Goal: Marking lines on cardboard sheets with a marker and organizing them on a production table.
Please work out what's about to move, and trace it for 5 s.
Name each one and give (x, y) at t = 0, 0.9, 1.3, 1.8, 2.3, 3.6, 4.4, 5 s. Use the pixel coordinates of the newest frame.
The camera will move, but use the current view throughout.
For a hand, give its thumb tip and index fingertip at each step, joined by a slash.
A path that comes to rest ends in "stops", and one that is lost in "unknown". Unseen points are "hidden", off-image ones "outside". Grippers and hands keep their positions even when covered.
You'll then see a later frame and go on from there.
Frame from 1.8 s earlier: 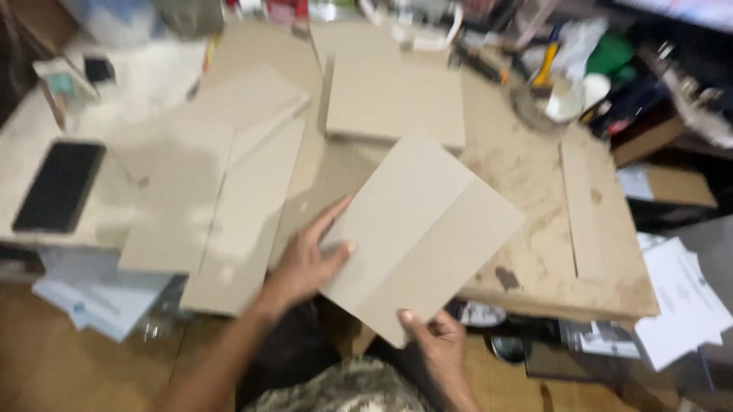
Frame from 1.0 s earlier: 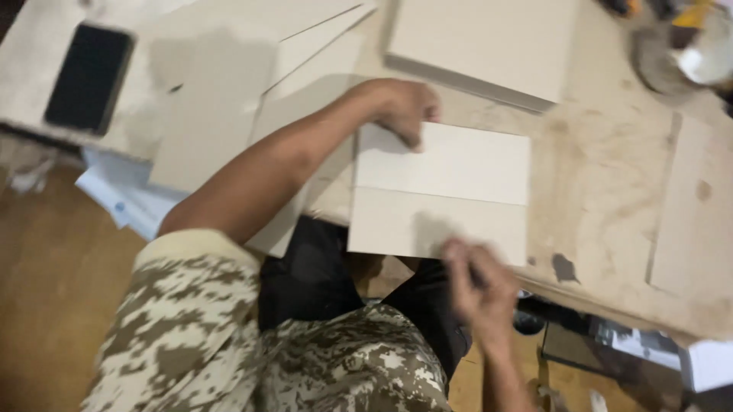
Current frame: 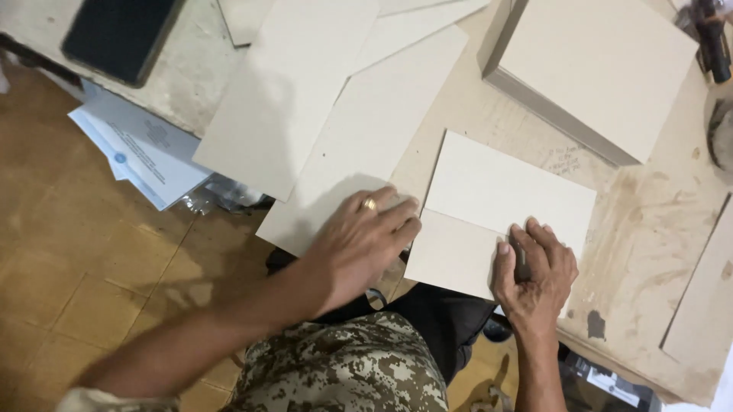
narrow cardboard template: (510, 191) (520, 200) (519, 190) (492, 187) (517, 200) (545, 210) (542, 210) (528, 204)
wide cardboard sheet: (499, 223) (507, 233) (513, 231) (484, 221) (510, 238) (536, 247) (532, 244) (519, 236)
black and white marker pen: hidden hidden hidden outside outside (684, 237) (684, 237) (657, 289)
left hand: (385, 258)/(413, 227) (483, 217)/(500, 208) (507, 220)/(511, 202) (505, 217)/(509, 206) (532, 234)/(546, 189) (587, 252)/(590, 197) (579, 252)/(588, 196) (534, 207)/(557, 205)
right hand: (506, 247)/(515, 230) (506, 246)/(512, 229) (576, 121)/(573, 119) outside (708, 63)/(706, 60) (660, 223)/(650, 214) (658, 223)/(655, 210) (606, 281)/(639, 265)

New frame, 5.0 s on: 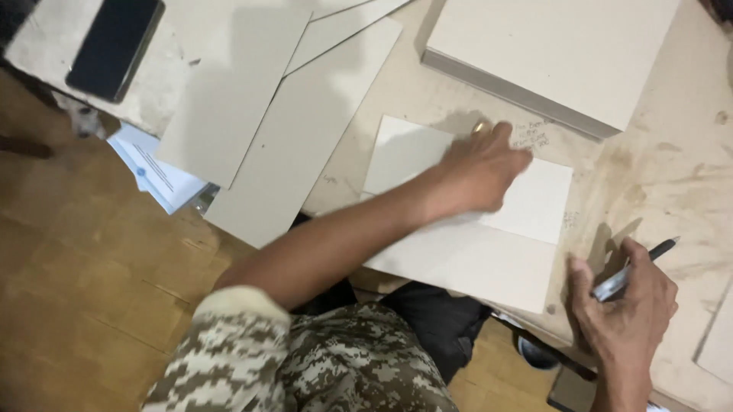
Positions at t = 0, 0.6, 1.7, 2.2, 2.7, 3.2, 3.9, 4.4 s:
narrow cardboard template: (470, 180) (457, 191) (442, 139) (445, 127) (449, 141) (452, 118) (477, 114) (424, 220)
wide cardboard sheet: (464, 215) (450, 228) (498, 167) (503, 151) (504, 163) (506, 140) (526, 138) (467, 242)
left hand: (475, 182)/(503, 180) (493, 186)/(498, 156) (409, 150)/(398, 115) (400, 144)/(396, 108) (410, 146)/(396, 125) (411, 136)/(396, 94) (427, 143)/(400, 88) (400, 236)/(382, 169)
right hand: (573, 265)/(618, 245) (573, 265)/(642, 241) (618, 216)/outside (456, 197)/(462, 183) (460, 189)/(466, 175) (494, 204)/(555, 161) (499, 206)/(501, 217) (474, 303)/(514, 340)

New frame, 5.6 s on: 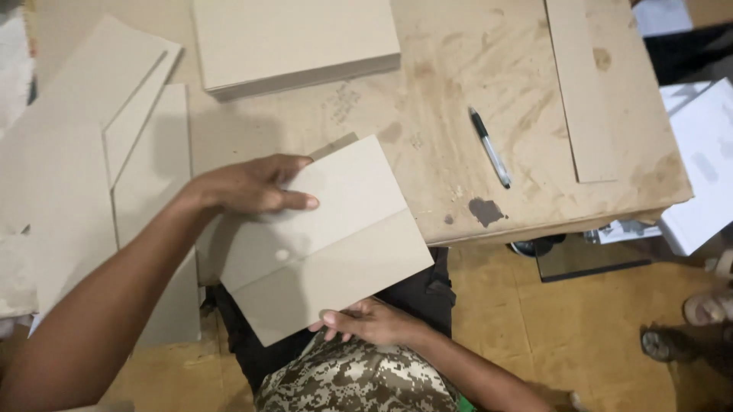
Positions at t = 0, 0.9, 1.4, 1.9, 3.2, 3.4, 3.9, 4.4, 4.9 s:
narrow cardboard template: (315, 215) (312, 203) (311, 205) (310, 202) (295, 211) (292, 213) (260, 226) (262, 223) (270, 221)
wide cardboard sheet: (324, 243) (320, 231) (321, 234) (320, 231) (309, 243) (306, 241) (273, 255) (275, 252) (283, 250)
left hand: (318, 203)/(312, 159) (327, 195)/(325, 176) (327, 198)/(343, 180) (321, 199)/(325, 184) (192, 268)/(198, 267) (225, 321)/(216, 295) (224, 312)/(209, 280) (233, 314)/(220, 284) (241, 289)/(197, 207)
right hand: (326, 317)/(313, 331) (418, 305)/(408, 303) (352, 261)/(340, 236) (325, 262)/(328, 224) (322, 263)/(318, 224) (323, 263)/(322, 224) (322, 262)/(319, 229) stops

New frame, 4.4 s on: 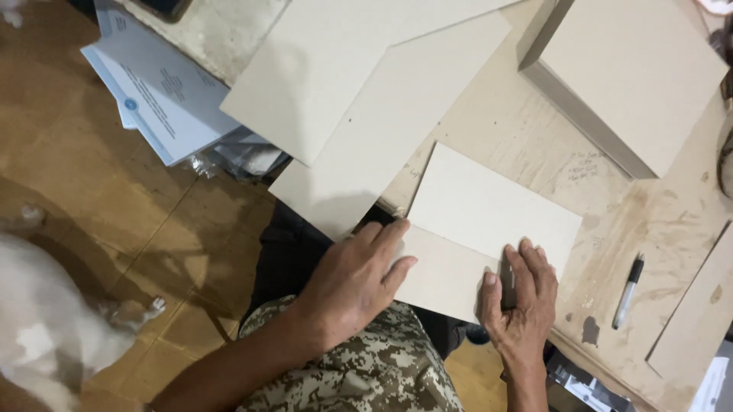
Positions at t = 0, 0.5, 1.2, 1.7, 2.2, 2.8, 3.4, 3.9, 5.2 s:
narrow cardboard template: (495, 213) (494, 213) (490, 212) (490, 209) (519, 221) (518, 222) (519, 223) (520, 229) (667, 243)
wide cardboard sheet: (480, 243) (479, 243) (473, 240) (474, 236) (520, 259) (517, 259) (517, 257) (519, 264) (532, 271)
left hand: (409, 261)/(405, 221) (410, 238)/(440, 139) (410, 239)/(438, 130) (410, 262)/(409, 209) (465, 250)/(481, 221) (542, 239)/(547, 220) (552, 233)/(554, 218) (539, 238)/(552, 213) (453, 319)/(553, 318)
right hand: (491, 278)/(508, 250) (491, 276)/(507, 250) (490, 277)/(506, 251) (492, 277)/(505, 249) (503, 279)/(520, 247) (499, 280)/(508, 248) (497, 280)/(499, 250) (499, 280)/(522, 251) (671, 325)/(667, 313)

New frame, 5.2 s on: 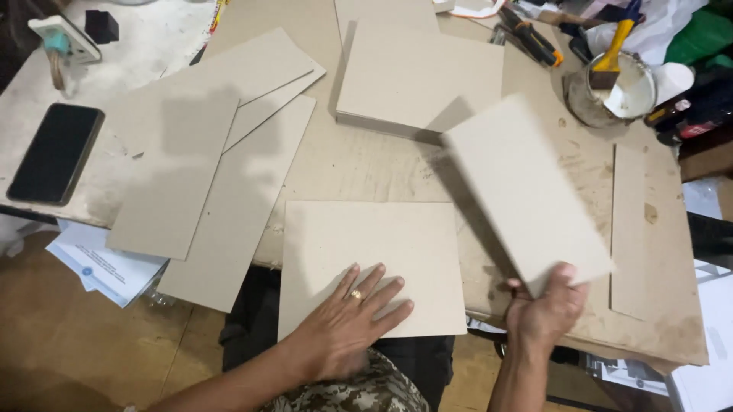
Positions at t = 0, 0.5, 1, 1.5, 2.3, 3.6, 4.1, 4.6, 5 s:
narrow cardboard template: (529, 195) (611, 223) (602, 220) (599, 217) (585, 216) (659, 246) (422, 306) (461, 196) (458, 173)
wide cardboard sheet: (372, 270) (427, 168) (432, 86) (434, 81) (437, 71) (420, 58) stops
wide cardboard sheet: hidden hidden hidden hidden hidden (414, 220) (422, 304) (461, 187) (464, 170)
left hand: (354, 343)/(412, 303) (369, 179)/(429, 184) (426, 158)/(437, 125) (421, 129)/(414, 96) (476, 126)/(477, 104) (415, 261)/(412, 272) (417, 370)/(397, 386) (375, 233)/(365, 171) (378, 218)/(365, 176)
right hand: (570, 265)/(573, 256) (625, 306)/(626, 329) (624, 300)/(636, 305) (622, 295)/(633, 295) (618, 294)/(622, 296) (646, 333)/(637, 319) (494, 321)/(515, 308) (505, 208)/(527, 169) (471, 199)/(534, 148)

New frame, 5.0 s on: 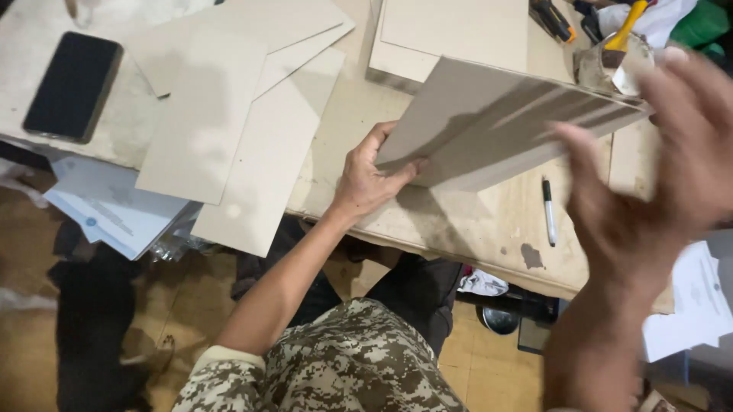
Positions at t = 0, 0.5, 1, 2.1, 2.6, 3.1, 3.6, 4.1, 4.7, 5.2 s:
narrow cardboard template: (504, 126) (514, 122) (482, 122) (441, 120) (435, 123) (445, 124) (442, 111) (434, 107) (497, 151) (475, 193)
wide cardboard sheet: (510, 124) (519, 120) (511, 129) (487, 130) (476, 131) (478, 137) (473, 125) (462, 118) (491, 182) (466, 221)
left hand: (423, 167)/(409, 128) (429, 155)/(428, 137) (424, 154)/(413, 138) (393, 157)/(392, 141) (388, 162)/(365, 131) (390, 163)/(373, 131) (388, 163)/(373, 132) (380, 161)/(369, 133) (378, 175)/(343, 116) (404, 227)/(388, 166)
right hand: (554, 134)/(617, 88) (468, 186)/(476, 178) (451, 183)/(456, 179) (512, 164)/(513, 163) (503, 178)/(504, 189) (500, 114)/(525, 36) (496, 89)/(514, 101) (497, 90)/(525, 103) (596, 162)/(594, 185) (543, 221)/(549, 230)

